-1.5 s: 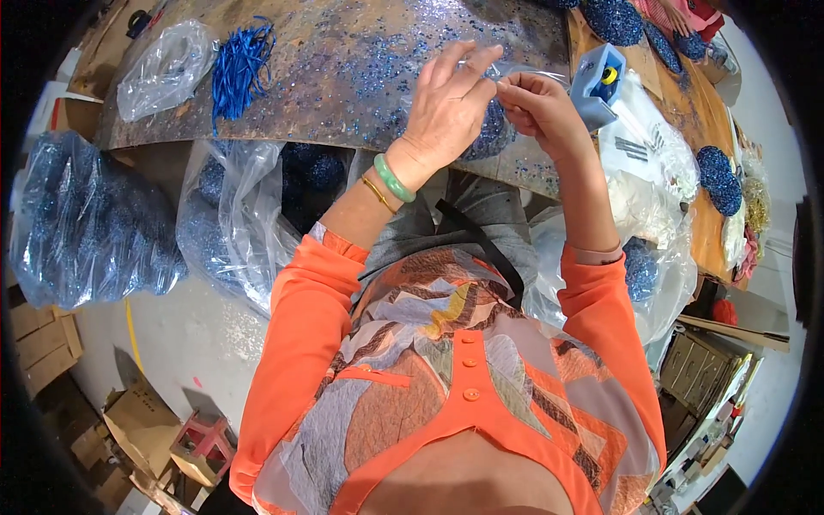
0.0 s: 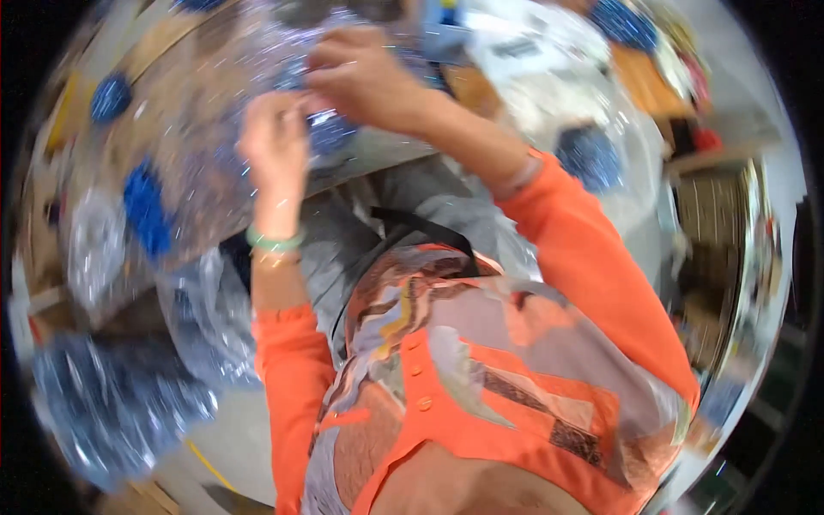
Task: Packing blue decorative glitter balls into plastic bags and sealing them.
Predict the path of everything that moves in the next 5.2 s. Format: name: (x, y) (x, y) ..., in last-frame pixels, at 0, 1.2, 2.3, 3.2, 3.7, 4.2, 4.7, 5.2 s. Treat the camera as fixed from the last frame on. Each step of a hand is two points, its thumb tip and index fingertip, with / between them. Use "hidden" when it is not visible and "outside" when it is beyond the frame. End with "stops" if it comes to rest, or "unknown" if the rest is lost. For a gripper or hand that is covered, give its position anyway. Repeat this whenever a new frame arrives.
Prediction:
blue glitter ball in clear plastic wrap: (328, 116) (589, 163) (596, 166) hidden hidden hidden hidden hidden
left hand: (299, 102)/(301, 101) (487, 213)/(510, 193) (386, 214)/(390, 193) (317, 314)/(306, 305) (296, 247)/(282, 241) unknown
right hand: (322, 102)/(323, 85) (615, 145)/(620, 149) (617, 157)/(624, 155) (420, 141)/(409, 129) (327, 189)/(302, 173) (356, 198)/(326, 183) (359, 208)/(329, 195) (354, 214)/(328, 199)

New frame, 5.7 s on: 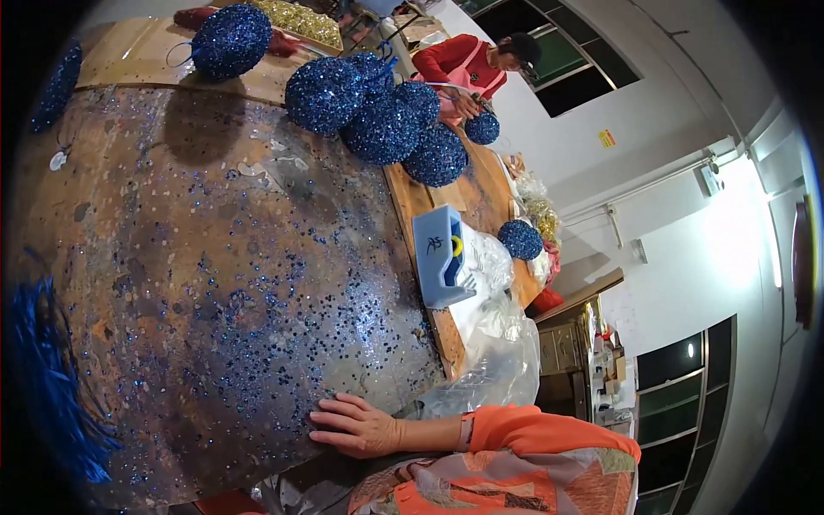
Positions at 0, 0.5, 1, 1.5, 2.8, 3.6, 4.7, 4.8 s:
blue glitter ball: hidden hidden hidden hidden (177, 448) outside (328, 341) (320, 329)

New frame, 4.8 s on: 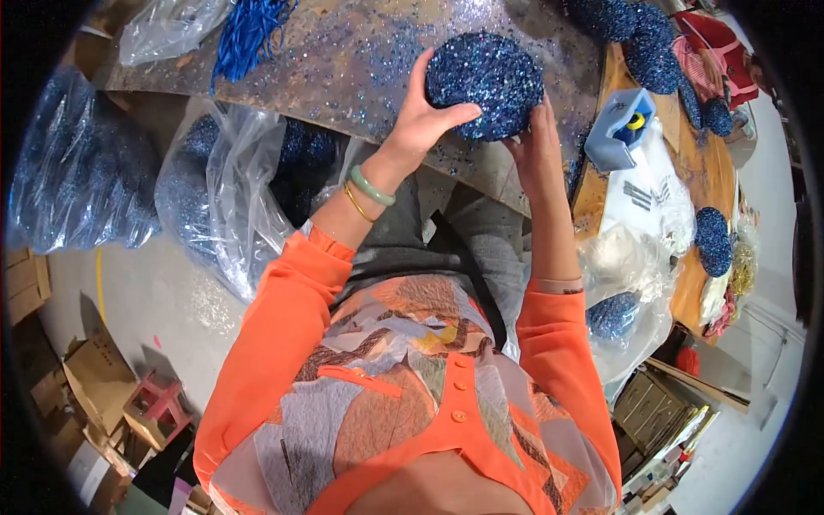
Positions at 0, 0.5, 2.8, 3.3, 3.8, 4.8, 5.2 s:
blue glitter ball: (484, 86) (495, 79) (495, 67) stops
right hand: (542, 105)/(532, 89) (514, 101)/(539, 81) unknown

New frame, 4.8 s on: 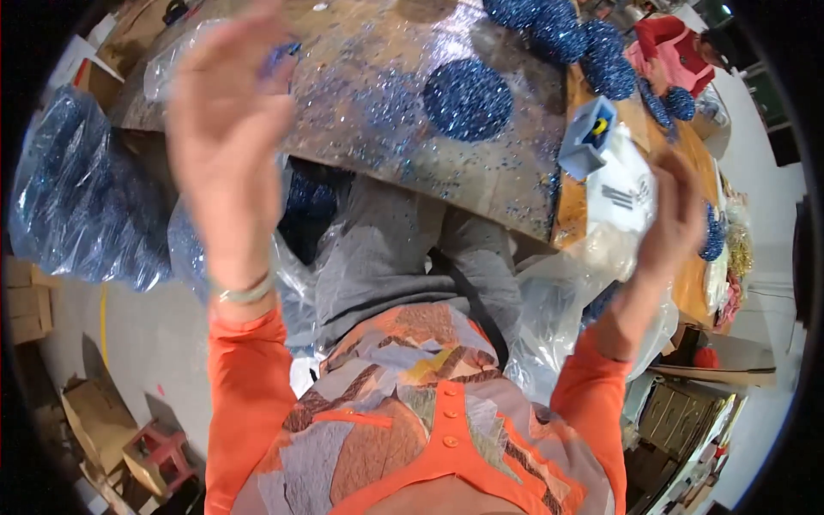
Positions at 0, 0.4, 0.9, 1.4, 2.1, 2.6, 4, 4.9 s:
blue glitter ball: (467, 99) (467, 99) (469, 101) (472, 87) (447, 93) (441, 111) (452, 108) (459, 121)
left hand: (271, 103)/(246, 19) (416, 130)/(399, 105) (470, 97)/(440, 64) (456, 95)/(418, 71) (424, 94)/(407, 76) (426, 123)/(399, 102) (437, 112)/(406, 87) (454, 139)/(418, 96)
right hand: (661, 176)/(667, 150) (485, 128)/(500, 100) (501, 108)/(505, 85) (517, 86)/(533, 62) (468, 99)/(480, 75) (460, 115)/(475, 88) (461, 134)/(490, 81) (479, 138)/(505, 102)

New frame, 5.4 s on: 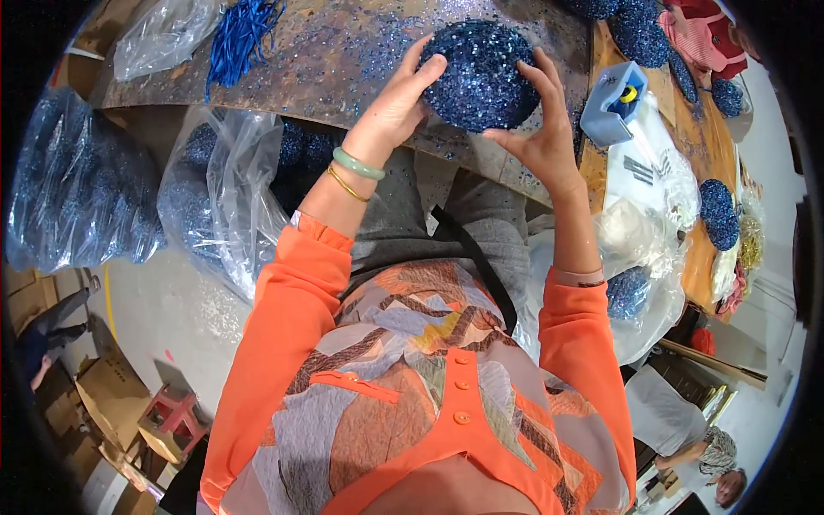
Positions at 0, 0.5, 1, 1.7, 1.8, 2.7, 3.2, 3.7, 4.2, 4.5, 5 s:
blue glitter ball: (479, 75) (476, 75) (475, 72) (482, 75) (483, 77) (497, 92) (499, 81) (484, 79) (469, 72) (464, 69) (473, 59)
left hand: (442, 61)/(434, 36) (460, 86)/(433, 36) (473, 113)/(429, 35) (477, 115)/(456, 52) (476, 116)/(457, 56) (487, 143)/(471, 87) (472, 127)/(456, 78) (471, 90)/(438, 57) (476, 118)/(428, 44) (464, 121)/(415, 50) (467, 106)/(420, 50)
right hand: (486, 133)/(526, 62) (505, 128)/(540, 66) (508, 121)/(537, 79) (525, 102)/(531, 87) (524, 103)/(533, 87) (558, 122)/(541, 100) (536, 107)/(544, 76) (516, 135)/(545, 73) (502, 115)/(519, 74) (493, 112)/(519, 67) (494, 103)/(529, 48)

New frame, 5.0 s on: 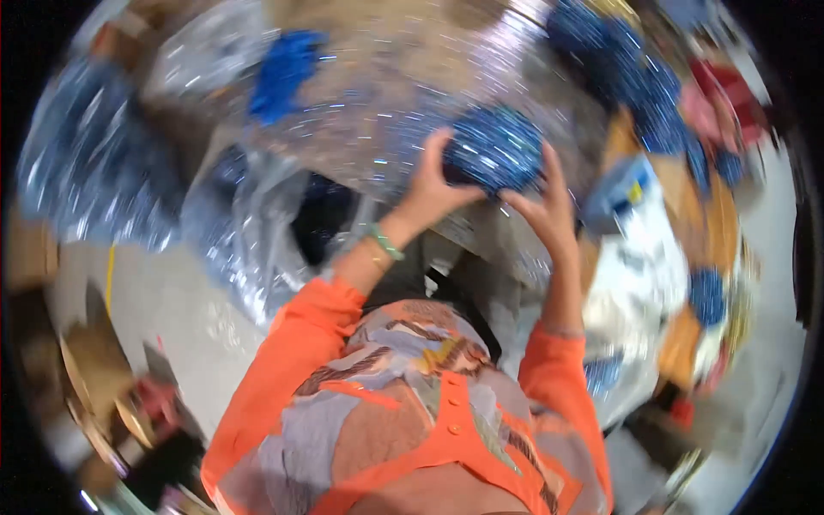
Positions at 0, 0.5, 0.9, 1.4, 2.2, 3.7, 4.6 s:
blue ribbon strand: hidden hidden (254, 111) (265, 105) (276, 140) (452, 244) (419, 225)
left hand: (481, 193)/(448, 132) (428, 159)/(405, 116) (245, 128)/(243, 135) (259, 119)/(262, 128) (280, 163)/(274, 163) (422, 224)/(438, 231) (445, 244)/(454, 245)
right hand: (506, 194)/(548, 143) (511, 187)/(543, 132) (506, 188)/(536, 130) (523, 184)/(553, 130) (525, 189)/(552, 135) (464, 246)/(457, 241) (460, 269)/(458, 265)

